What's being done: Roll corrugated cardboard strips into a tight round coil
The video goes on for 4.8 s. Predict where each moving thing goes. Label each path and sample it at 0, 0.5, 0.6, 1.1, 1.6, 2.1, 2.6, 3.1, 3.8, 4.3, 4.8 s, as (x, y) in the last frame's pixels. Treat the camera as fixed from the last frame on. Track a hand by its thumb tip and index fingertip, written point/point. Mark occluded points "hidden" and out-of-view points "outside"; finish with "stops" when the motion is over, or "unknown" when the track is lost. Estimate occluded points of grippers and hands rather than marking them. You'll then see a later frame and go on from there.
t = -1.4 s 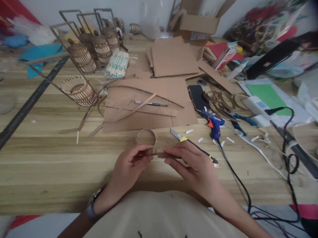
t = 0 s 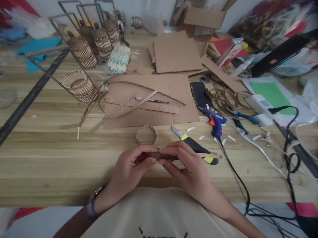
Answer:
corrugated cardboard strip coil: (155, 156) (155, 156) (155, 157) (156, 159) (156, 156) (159, 160) (159, 164) (157, 156) (156, 157) (156, 165) (150, 153)
left hand: (156, 156)/(159, 152) (160, 161)/(160, 151) (161, 162)/(160, 153) (156, 156)/(157, 153) (162, 161)/(155, 145) (158, 164)/(159, 147) (160, 171)/(157, 146) (163, 163)/(154, 141) (164, 167)/(161, 149) (163, 180)/(165, 163) (154, 159)/(156, 146)
right hand: (161, 158)/(158, 154) (163, 158)/(159, 157) (162, 159)/(158, 157) (165, 159)/(157, 151) (167, 161)/(160, 160) (169, 164)/(160, 159) (168, 164)/(160, 162) (167, 161)/(163, 160) (168, 160)/(162, 160) (168, 164)/(163, 165) (169, 157)/(168, 156)

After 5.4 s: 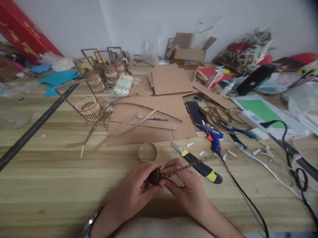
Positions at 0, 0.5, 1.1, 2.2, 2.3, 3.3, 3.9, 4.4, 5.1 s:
corrugated cardboard strip coil: (155, 177) (135, 172) (143, 182) (153, 186) (154, 186) (153, 166) (155, 173) (157, 174) (161, 176)
thin tape roll: (148, 152) (147, 152) (151, 156) (156, 155) (156, 155) (153, 146) (153, 148) (155, 150) (158, 149)
left hand: (159, 185)/(163, 169) (139, 174)/(139, 166) (146, 188)/(149, 174) (157, 198)/(159, 178) (157, 197)/(160, 178) (157, 173)/(157, 159) (155, 177)/(160, 165) (156, 177)/(161, 167) (160, 180)/(165, 168)
right hand: (160, 178)/(160, 176) (156, 163)/(152, 161) (159, 162)/(156, 165) (161, 164)/(164, 147) (161, 163)/(164, 148) unknown

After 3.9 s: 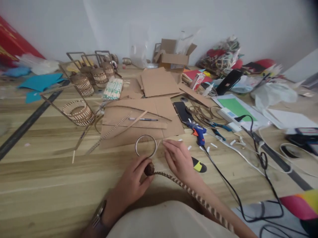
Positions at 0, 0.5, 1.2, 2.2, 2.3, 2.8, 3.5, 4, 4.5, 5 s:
small white piece of tape: hidden hidden (164, 148) (157, 159) (157, 160) (154, 163) (153, 166) stops
left hand: (149, 173)/(153, 161) (150, 173)/(154, 163) (153, 175)/(157, 164) (152, 170)/(152, 158) (152, 170)/(152, 157) (153, 171)/(153, 164) (152, 170)/(153, 167) (153, 170)/(152, 166) (154, 173)/(153, 168) (151, 175)/(151, 177)
right hand: (167, 150)/(160, 142) (163, 151)/(158, 149) (167, 147)/(165, 149) (157, 160)/(157, 161) (157, 160)/(157, 162) (156, 161)/(155, 162) (154, 164)/(155, 166) (154, 164)/(154, 164) (153, 164)/(154, 164) (153, 171)/(150, 157)

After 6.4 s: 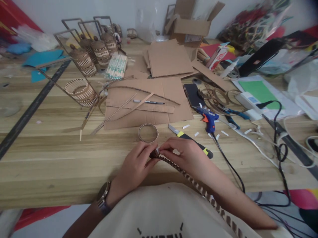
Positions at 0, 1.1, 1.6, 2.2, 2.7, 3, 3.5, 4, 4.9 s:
corrugated cardboard strip coil: (155, 153) (156, 156) (157, 156) (156, 154) (156, 155) (156, 155) (154, 155) (150, 145) (149, 132)
small white piece of tape: (158, 151) hidden hidden hidden (159, 149) (168, 143) (181, 134) (192, 126) (192, 126)
left hand: (158, 155)/(160, 145) (157, 157)/(160, 148) (157, 156)/(161, 149) (155, 154)/(159, 147) (155, 155)/(159, 147) (153, 157)/(159, 149) (154, 155)/(157, 146) (150, 146)/(151, 138) (163, 162)/(176, 153)
right hand: (161, 151)/(158, 156) (161, 151)/(159, 158) (162, 150)/(160, 156) (163, 149)/(162, 156) (164, 151)/(164, 155) (182, 134)/(181, 136) (206, 123)/(201, 123) (152, 151)/(150, 149) (149, 133)/(159, 141)

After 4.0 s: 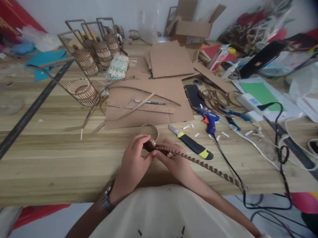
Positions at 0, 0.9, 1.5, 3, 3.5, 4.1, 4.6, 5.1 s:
corrugated cardboard strip coil: (150, 145) (149, 132) (153, 137) (158, 164) (161, 173) (158, 161) (157, 150) (157, 151)
left hand: (150, 146)/(152, 138) (163, 162)/(177, 153) (149, 147)/(151, 139) (161, 164)/(161, 164) (164, 174)/(165, 174) (160, 161)/(160, 162) (156, 149)/(158, 146) (154, 151)/(156, 147)
right hand: (152, 151)/(150, 149) (149, 133)/(159, 141) (156, 135)/(167, 147) (169, 166)/(168, 160) (166, 169)/(161, 166) (152, 156)/(161, 152) (159, 151)/(160, 149) (159, 150)/(157, 147)

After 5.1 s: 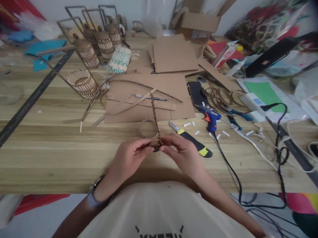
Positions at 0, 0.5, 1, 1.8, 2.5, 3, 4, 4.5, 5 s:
left hand: (153, 146)/(155, 143) (153, 152)/(159, 155) (152, 146)/(154, 148) (151, 145)/(155, 140) (149, 149)/(156, 154) (150, 147)/(156, 144) (150, 145)/(157, 142) (145, 150)/(155, 149) (156, 144)/(157, 133)
right hand: (159, 145)/(157, 142) (159, 150)/(155, 154) (160, 145)/(159, 146) (160, 144)/(158, 145) (160, 149)/(155, 153) (160, 146)/(162, 151) (160, 146)/(161, 151) (158, 148)/(155, 151) (155, 143)/(164, 150)

